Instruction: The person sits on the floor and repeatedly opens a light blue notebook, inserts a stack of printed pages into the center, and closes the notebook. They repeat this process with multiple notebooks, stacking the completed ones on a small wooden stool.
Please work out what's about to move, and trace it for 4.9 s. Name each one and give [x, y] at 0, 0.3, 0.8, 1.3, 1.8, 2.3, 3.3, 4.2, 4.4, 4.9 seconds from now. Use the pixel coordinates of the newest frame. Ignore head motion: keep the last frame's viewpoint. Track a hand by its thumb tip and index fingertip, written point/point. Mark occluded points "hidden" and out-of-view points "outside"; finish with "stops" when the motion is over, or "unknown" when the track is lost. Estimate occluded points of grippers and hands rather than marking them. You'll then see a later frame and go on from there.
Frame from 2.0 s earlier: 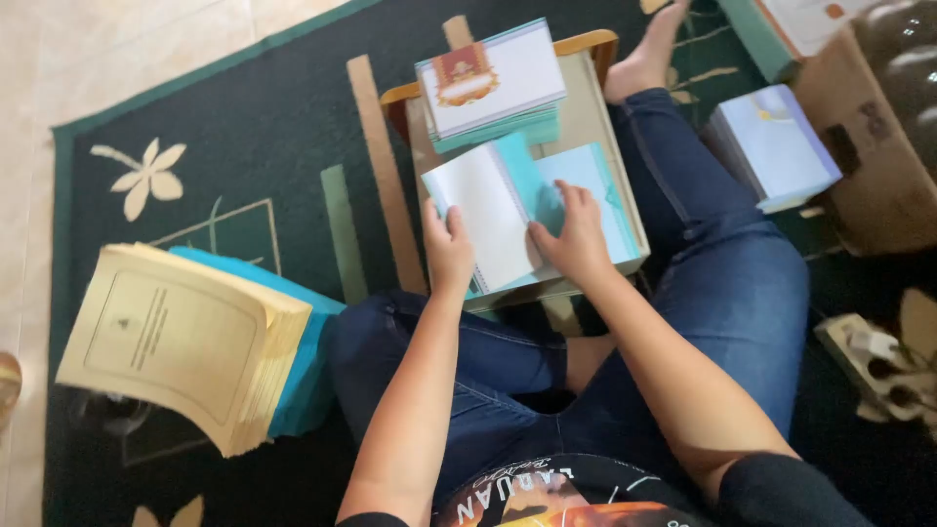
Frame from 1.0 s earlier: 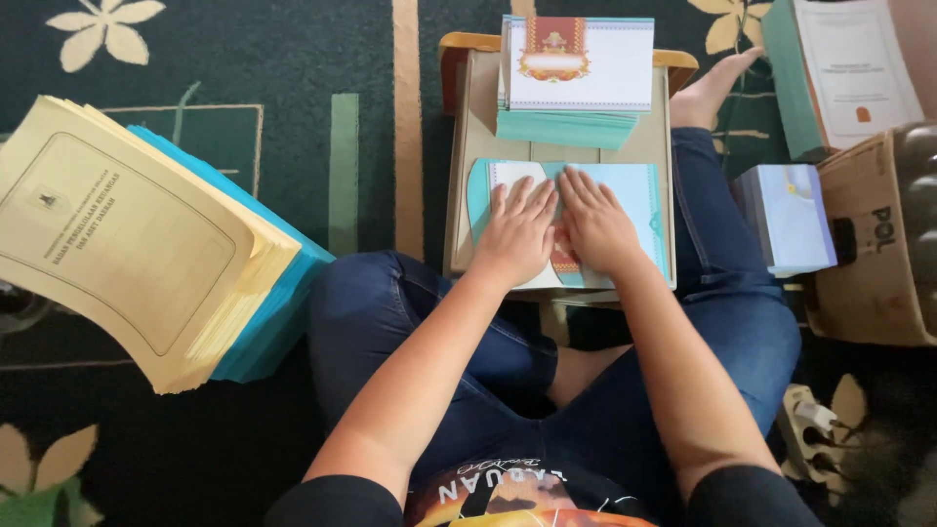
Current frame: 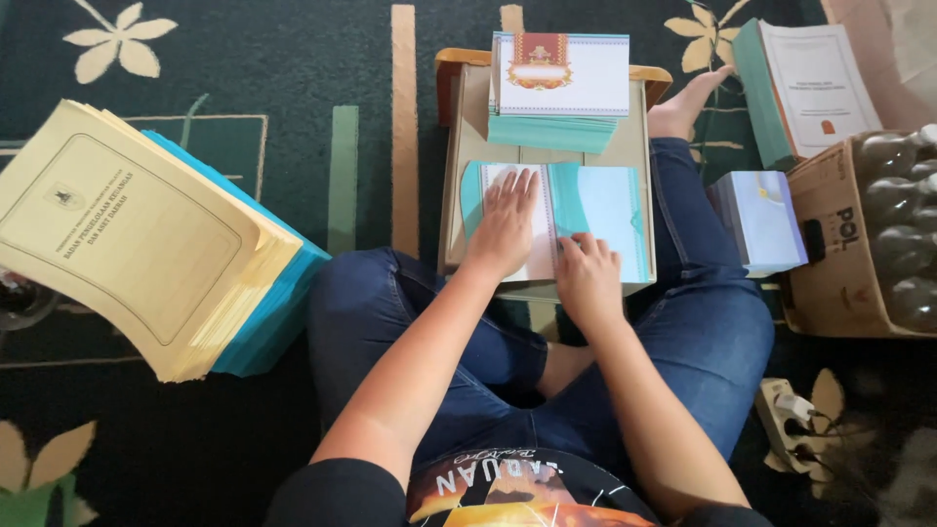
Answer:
teal and white invitation card: [533, 220] [527, 220] [516, 215] [524, 221] [516, 212] [531, 211] [564, 62] [567, 77] stops
teal and white invitation card: [606, 212] [606, 212] [606, 212] [606, 212] [606, 212] [606, 212] [606, 212] [564, 218] [565, 217] [544, 210]
left hand: [522, 218]/[538, 175] [528, 220]/[552, 205] [527, 215]/[541, 204] [524, 217]/[524, 181] [542, 226]/[540, 187] [511, 253]/[537, 244] [530, 61]/[491, 15] [601, 283]/[589, 216] [597, 242]/[584, 216] [543, 208]/[517, 168]
right hand: [561, 260]/[559, 241] [559, 236]/[552, 215] [564, 245]/[586, 201] [531, 211]/[528, 177] [541, 270]/[554, 228] [617, 243]/[591, 225] [623, 90]/[657, 69] [627, 243]/[652, 233] [620, 246]/[642, 224] [588, 253]/[585, 230]

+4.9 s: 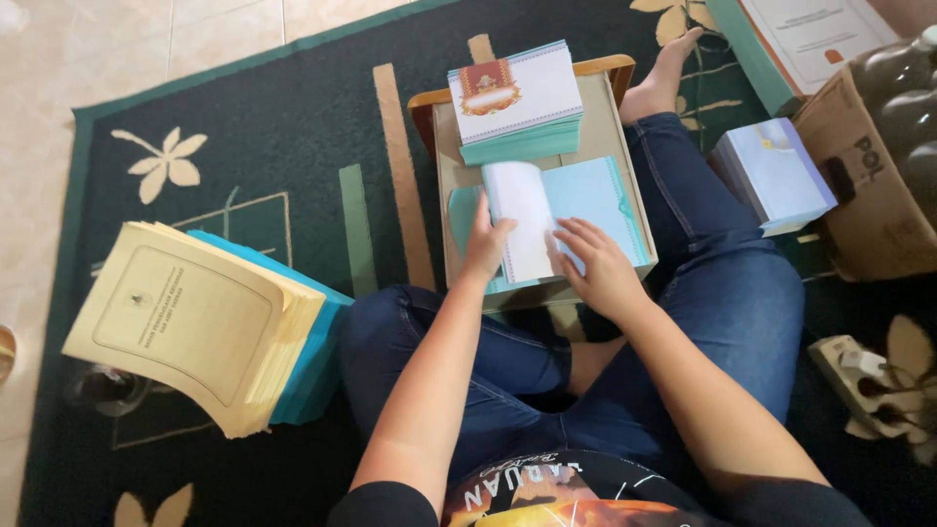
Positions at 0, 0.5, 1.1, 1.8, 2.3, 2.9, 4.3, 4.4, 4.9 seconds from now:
teal and white invitation card: [520, 222] [517, 220] [514, 217] [505, 229] [517, 227] [511, 249] [500, 232] stops
left hand: [515, 222]/[486, 190] [486, 199]/[502, 200] [493, 198]/[500, 198] [486, 212]/[457, 163] [515, 221]/[510, 188] [509, 287]/[542, 232] [493, 223]/[492, 192] [494, 226]/[494, 194] [494, 226]/[487, 187]
right hand: [562, 257]/[553, 236] [551, 261]/[544, 248] [548, 254]/[545, 245] [548, 259]/[544, 250] [531, 215]/[524, 181] [589, 210]/[586, 180] [495, 214]/[496, 173] [499, 223]/[506, 182] [522, 271]/[527, 214]

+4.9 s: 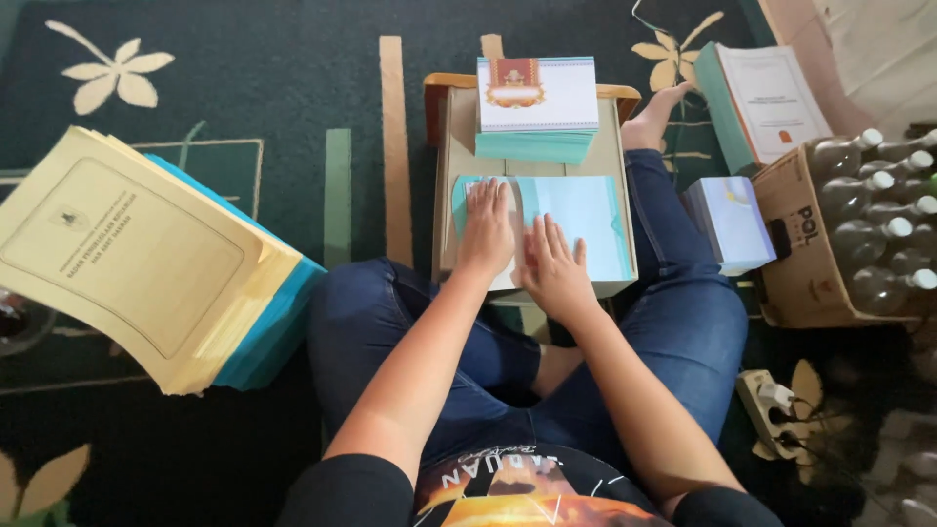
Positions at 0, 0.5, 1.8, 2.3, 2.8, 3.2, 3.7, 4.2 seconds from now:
teal and white invitation card: [505, 231] [513, 231] [513, 233] [509, 229] [547, 89] [533, 76] [538, 85] [538, 85]
teal and white invitation card: [583, 217] [583, 217] [583, 217] [583, 217] [583, 217] [583, 217] [551, 206] [567, 221]
left hand: [502, 222]/[504, 183] [504, 224]/[516, 178] [512, 226]/[516, 196] [513, 277]/[517, 245] [499, 84]/[483, 53] [511, 124]/[484, 53] [566, 284]/[569, 220] [584, 284]/[579, 239]
right hand: [524, 271]/[539, 217] [546, 245]/[541, 247] [519, 230]/[528, 198] [580, 219]/[566, 202] [599, 104]/[619, 52] [566, 74]/[589, 38] [622, 232]/[629, 216] [619, 254]/[644, 232]

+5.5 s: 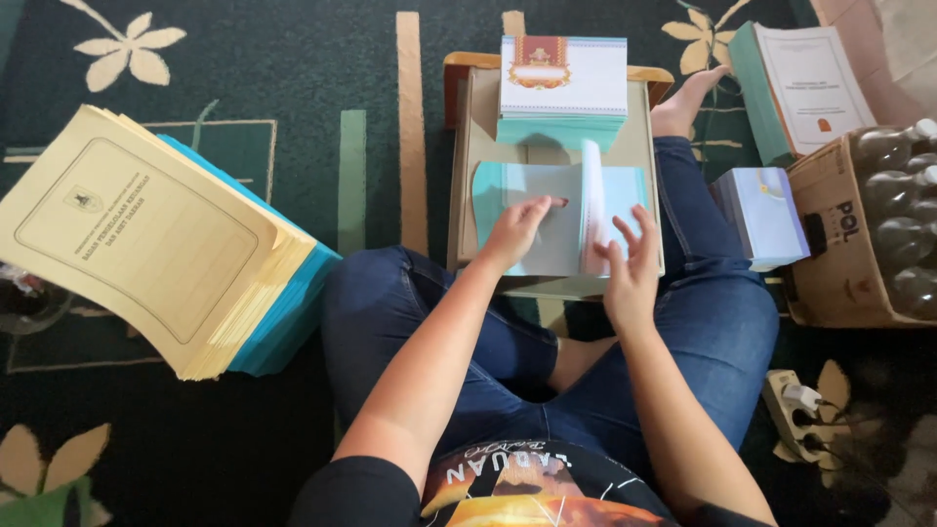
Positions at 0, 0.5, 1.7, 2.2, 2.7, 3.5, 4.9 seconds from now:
teal and white invitation card: [574, 217] [544, 220] [545, 217] [597, 228] [555, 222] [521, 219] [524, 221]
left hand: [554, 200]/[561, 201] [495, 164]/[481, 136] [564, 220]/[575, 212] [562, 195]/[565, 187] [511, 222]/[497, 176] [527, 226]/[526, 190] [516, 231]/[538, 208]
right hand: [612, 243]/[638, 207] [554, 273]/[555, 245] [636, 222]/[634, 196] [682, 224]/[658, 201] [573, 244]/[596, 204] [532, 206]/[537, 169] [539, 260]/[532, 249]

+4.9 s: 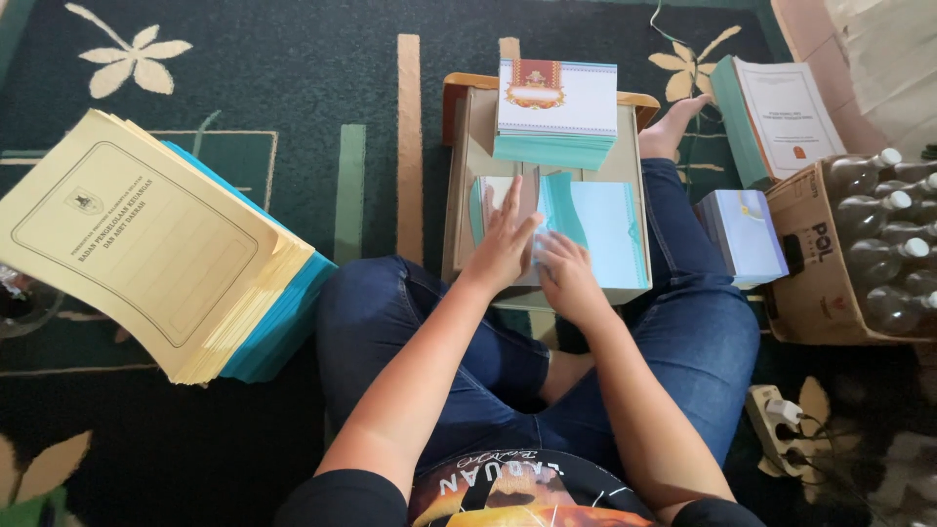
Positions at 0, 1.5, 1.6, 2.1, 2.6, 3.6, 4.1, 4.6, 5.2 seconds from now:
teal and white invitation card: [527, 230] [509, 230] [509, 233] [519, 236] [509, 223] [550, 101] [568, 99] stops
teal and white invitation card: [608, 227] [608, 227] [608, 227] [608, 227] [608, 227] [608, 227] [564, 241] [565, 242] [537, 238]
left hand: [516, 242]/[539, 220] [524, 238]/[519, 203] [524, 237]/[519, 203] [523, 289]/[525, 259] [533, 283]/[523, 232] [517, 78]/[504, 55] [590, 297]/[591, 255] [597, 266]/[590, 258] [541, 259]/[542, 218]
right hand: [538, 270]/[532, 259] [534, 259]/[543, 223] [538, 282]/[549, 244] [596, 261]/[572, 247] [566, 245]/[560, 224] [599, 99]/[617, 84] [674, 265]/[677, 255] [619, 286]/[635, 253] [580, 285]/[574, 265]

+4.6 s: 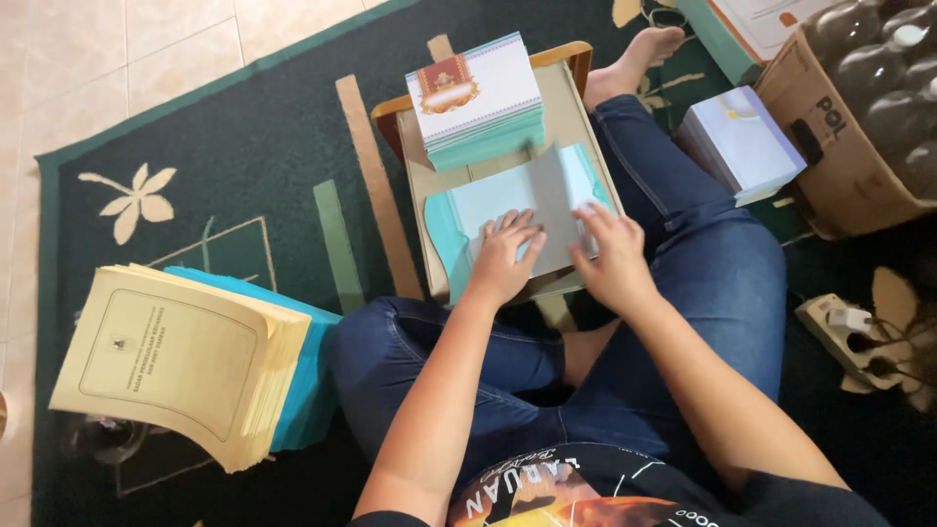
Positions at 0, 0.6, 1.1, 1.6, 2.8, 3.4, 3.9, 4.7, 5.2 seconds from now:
teal and white invitation card: [520, 220] [496, 224] [489, 224] [489, 241] [486, 225] [496, 226] stops
left hand: [545, 237]/[545, 228] [496, 247]/[486, 207] [496, 252]/[475, 213] [511, 270]/[525, 223] [483, 230]/[477, 196] [480, 230]/[466, 188] [472, 238]/[481, 229] [485, 232]/[475, 202] [524, 299]/[507, 228]
right hand: [571, 250]/[575, 212] [535, 261]/[524, 244] [498, 232]/[498, 187] [608, 200]/[589, 179] [489, 203]/[476, 169] [541, 251]/[535, 226] [525, 230]/[516, 232] [483, 203]/[481, 171] [534, 201]/[526, 180]

